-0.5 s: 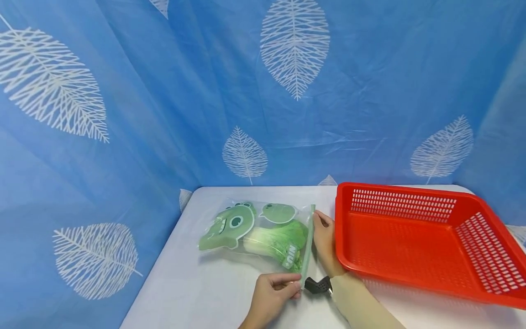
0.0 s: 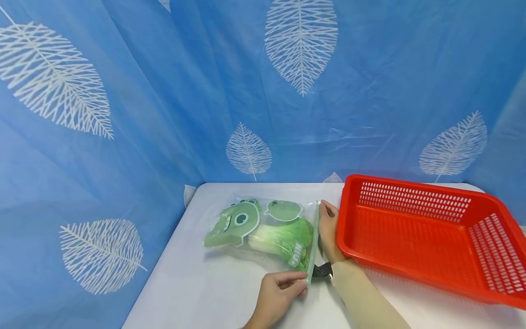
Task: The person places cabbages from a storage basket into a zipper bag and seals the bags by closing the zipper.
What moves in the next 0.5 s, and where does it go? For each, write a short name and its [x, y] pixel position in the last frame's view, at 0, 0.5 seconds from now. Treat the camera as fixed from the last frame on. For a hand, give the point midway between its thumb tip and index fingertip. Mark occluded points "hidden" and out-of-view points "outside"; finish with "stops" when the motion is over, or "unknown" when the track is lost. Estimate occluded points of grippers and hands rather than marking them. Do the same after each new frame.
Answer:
left hand: [309, 281] [315, 255]
right hand: [324, 204] [330, 225]

